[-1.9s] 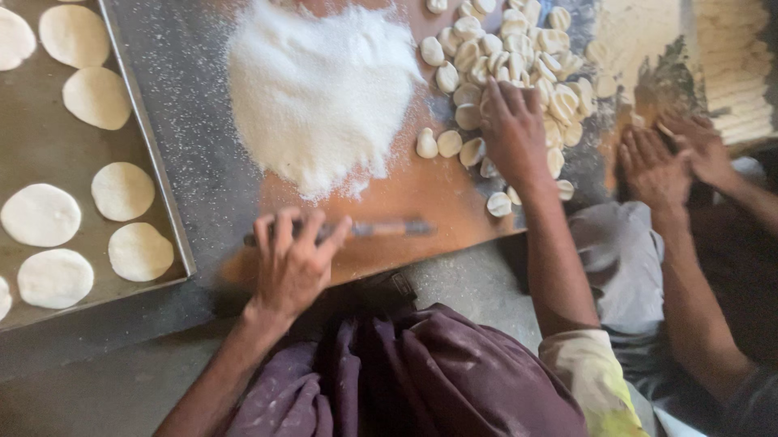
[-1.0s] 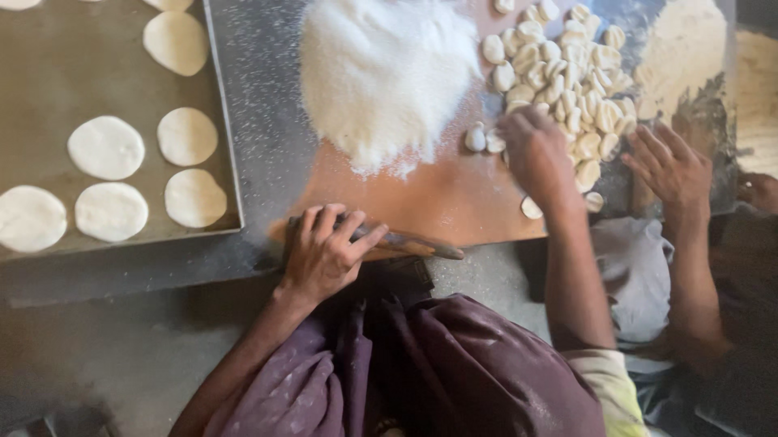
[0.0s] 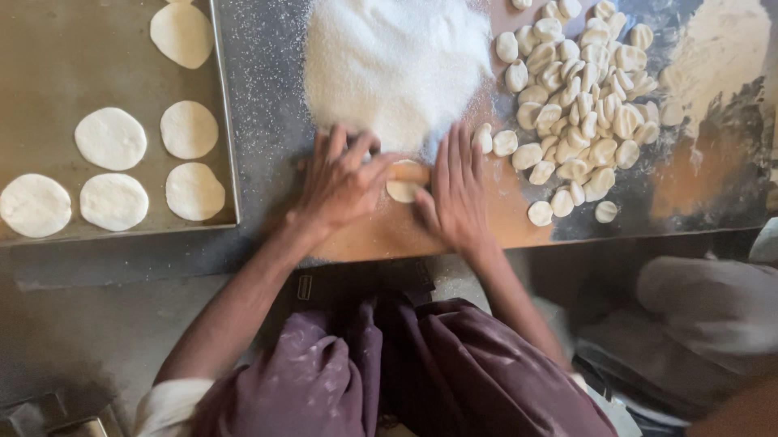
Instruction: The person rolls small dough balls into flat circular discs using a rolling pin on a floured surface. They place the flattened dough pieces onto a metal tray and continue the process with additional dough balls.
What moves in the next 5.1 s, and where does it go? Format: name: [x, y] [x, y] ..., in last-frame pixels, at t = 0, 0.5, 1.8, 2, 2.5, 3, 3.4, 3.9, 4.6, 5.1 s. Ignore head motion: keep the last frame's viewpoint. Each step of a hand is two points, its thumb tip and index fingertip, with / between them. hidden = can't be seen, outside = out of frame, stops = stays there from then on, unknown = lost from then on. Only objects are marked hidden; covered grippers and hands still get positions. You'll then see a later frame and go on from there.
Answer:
wooden rolling pin: [389, 171] [390, 195] [391, 222] [398, 202] [375, 230] [374, 249] [359, 251] [382, 260] [398, 205] [388, 234]
small dough piece: [405, 181] [407, 201] [422, 195] [423, 199] [415, 203] [87, 122] [21, 140] [69, 111] stops
small dough piece: hidden hidden hidden hidden hidden hidden hidden hidden [563, 111] [416, 150]
left hand: [391, 172]/[399, 156] [383, 205]/[390, 187] [385, 237]/[392, 216] [401, 217]/[401, 197] [374, 239]/[382, 226] [371, 254]/[374, 243] [368, 256]/[371, 248] [369, 265]/[396, 258] [383, 208]/[407, 198] [371, 235]/[399, 226]
right hand: [418, 193]/[446, 143] [406, 219]/[401, 184] [441, 235]/[438, 219] [443, 191]/[435, 175] [430, 214]/[433, 177] [113, 107]/[87, 96] [103, 155]/[52, 131] [445, 217]/[492, 179] [568, 118]/[562, 106] [414, 182]/[408, 155]

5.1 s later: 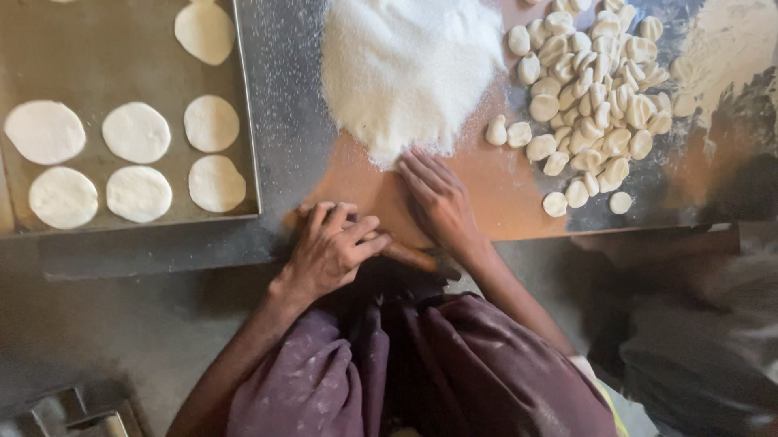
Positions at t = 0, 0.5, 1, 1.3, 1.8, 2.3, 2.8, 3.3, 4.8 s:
wooden rolling pin: [379, 244] [399, 183] [398, 214] [389, 207] [376, 225] [387, 242] [395, 228] [394, 237] [389, 214]
small dough piece: [407, 158] [423, 179] [419, 196] [416, 195] [413, 204] [206, 47] [134, 60] stops
small dough piece: hidden hidden hidden hidden hidden hidden hidden [439, 170] [409, 200]
left hand: [362, 245]/[390, 237] [403, 190]/[405, 174] [392, 233]/[397, 207] [396, 221]/[395, 206] [372, 240]/[374, 216] [371, 251]/[377, 232] [387, 225]/[401, 214] [381, 243]/[400, 230] [392, 228]/[386, 206]
right hand: [405, 191]/[398, 165] [431, 199]/[446, 154] [438, 202]/[438, 180] [443, 178]/[446, 149] [431, 208]/[432, 188] [180, 67]/[162, 52] [478, 179]/[465, 163] [449, 175]/[440, 154] [433, 217]/[431, 187]

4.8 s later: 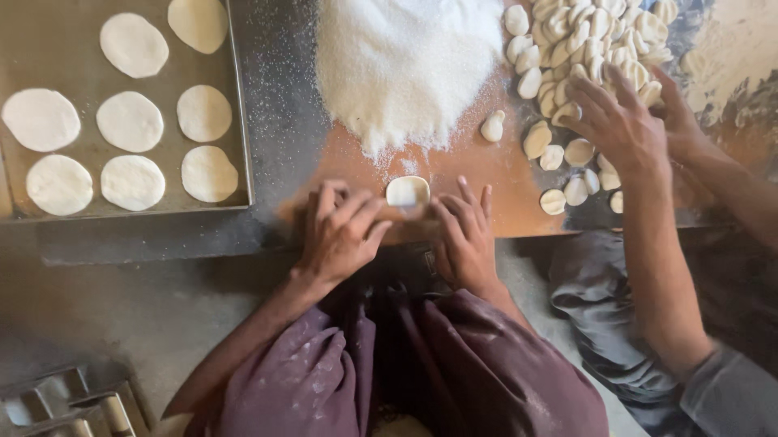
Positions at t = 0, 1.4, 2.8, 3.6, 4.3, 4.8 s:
wooden rolling pin: [383, 211] [399, 211] [529, 119] [467, 182] [399, 207] [404, 222]
metal tray with dough discs: [119, 100] [119, 100] outside outside hidden hidden
small dough piece: [41, 119] [41, 119] outside hidden hidden hidden
small dough piece: [134, 45] [134, 45] outside hidden hidden hidden
small dough piece: [408, 194] [458, 176] [458, 176] [458, 176] [444, 177] [257, 172]
left hand: [386, 225]/[380, 203] [220, 237]/[176, 216] outside unknown
right hand: [429, 215]/[428, 183] [434, 237]/[430, 211] [467, 203]/[477, 182] [461, 220]/[465, 193] [462, 173]/[463, 153] [293, 193]/[285, 182]

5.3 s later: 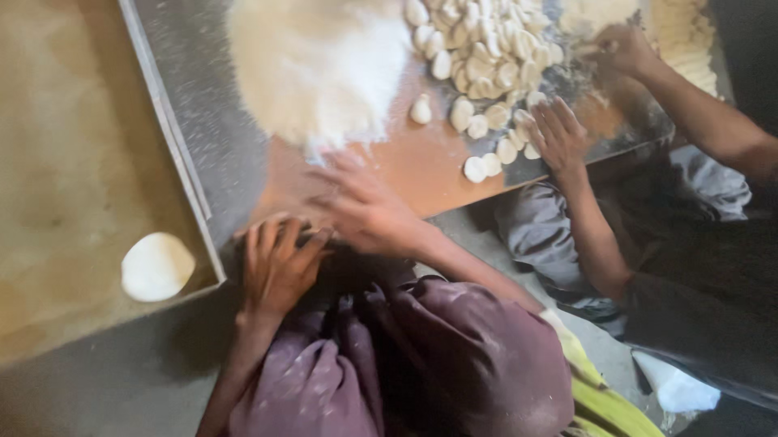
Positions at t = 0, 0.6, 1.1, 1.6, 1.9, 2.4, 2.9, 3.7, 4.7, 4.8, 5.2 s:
wooden rolling pin: [310, 231] [327, 234] [322, 236] [321, 236] [322, 235] [316, 235] [325, 257] [321, 197] [316, 224] [322, 231] [341, 246]
small dough piece: hidden [445, 121] [363, 160] [364, 153] [334, 190] [332, 192] [344, 173] [346, 192] [338, 199] [341, 196] [214, 202]
left hand: [325, 256]/[326, 230] [318, 237]/[331, 214] [317, 242]/[328, 220] [320, 245]/[325, 222] [318, 242]/[326, 220] [315, 247]/[324, 225] [327, 264]/[333, 246] [337, 202]/[330, 184] [329, 239]/[310, 214] [327, 249]/[314, 226] [341, 258]/[331, 235]
right hand: [331, 220]/[310, 200] [451, 135]/[449, 113] [386, 168]/[377, 146] [360, 173]/[352, 146] [376, 176]/[375, 146] [366, 213]/[355, 196] [348, 203]/[329, 170] [381, 224]/[380, 186] [396, 214]/[372, 189] [383, 208]/[364, 184] [227, 223]/[211, 207]

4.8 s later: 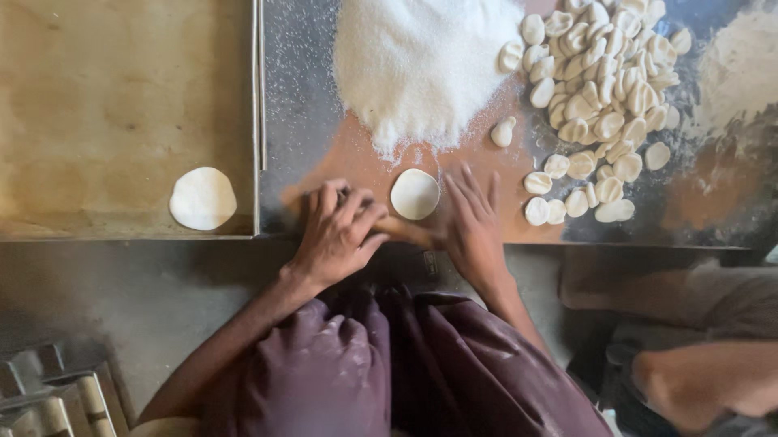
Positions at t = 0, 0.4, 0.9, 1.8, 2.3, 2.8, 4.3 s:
wooden rolling pin: [387, 223] [399, 243] [399, 242] [399, 238] [393, 239] [410, 181] [411, 241]
small dough piece: [416, 194] [312, 168] [134, 214] [163, 217] stops
small dough piece: hidden hidden hidden [499, 174] [432, 178] [428, 188] [393, 199]
left hand: [385, 242]/[381, 215] [395, 254]/[394, 230] [375, 247]/[380, 220] [381, 240]/[410, 230] [386, 244]/[404, 237] [416, 188]/[419, 167] [404, 253]/[411, 224]
right hand: [453, 220]/[443, 191] [312, 192]/[304, 174] [223, 223]/[172, 213] [509, 174]/[509, 152] [444, 226]/[437, 189] [441, 218]/[466, 174] [392, 199]/[389, 180]

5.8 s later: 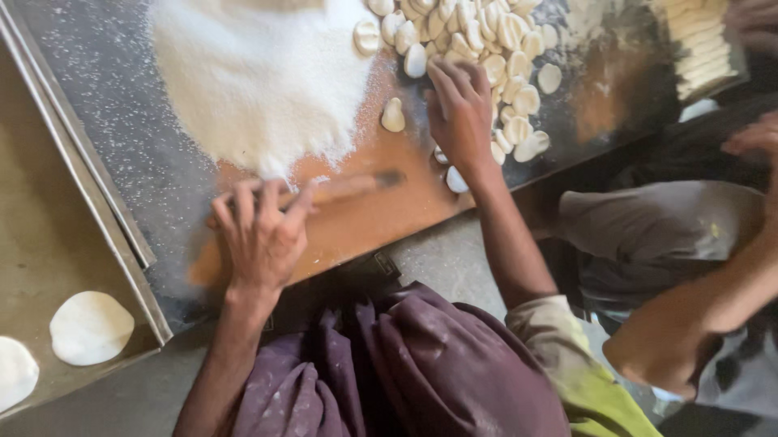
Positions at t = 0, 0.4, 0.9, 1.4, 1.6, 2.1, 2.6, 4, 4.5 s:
wooden rolling pin: [310, 197] [288, 262] [286, 267] [299, 276] [295, 218] [291, 219] [293, 210] [287, 280] [287, 280]
small dough piece: hidden [339, 183] [295, 232] [308, 191] [307, 198] [313, 203] [315, 206] [276, 241] outside
left hand: [308, 210]/[318, 192] [279, 271]/[290, 248] [288, 279]/[292, 262] [296, 278]/[307, 267] [293, 221]/[300, 214] [299, 237]/[288, 207] [290, 219]/[285, 206] [292, 282]/[283, 261] [290, 290]/[277, 270]
right hand: [437, 96]/[433, 71] [357, 154]/[346, 143] [313, 236]/[297, 212] [326, 243]/[314, 202] [338, 216]/[331, 172] [344, 224]/[340, 191] [339, 163]/[329, 131] [291, 231]/[284, 215] [55, 261]/[24, 251]

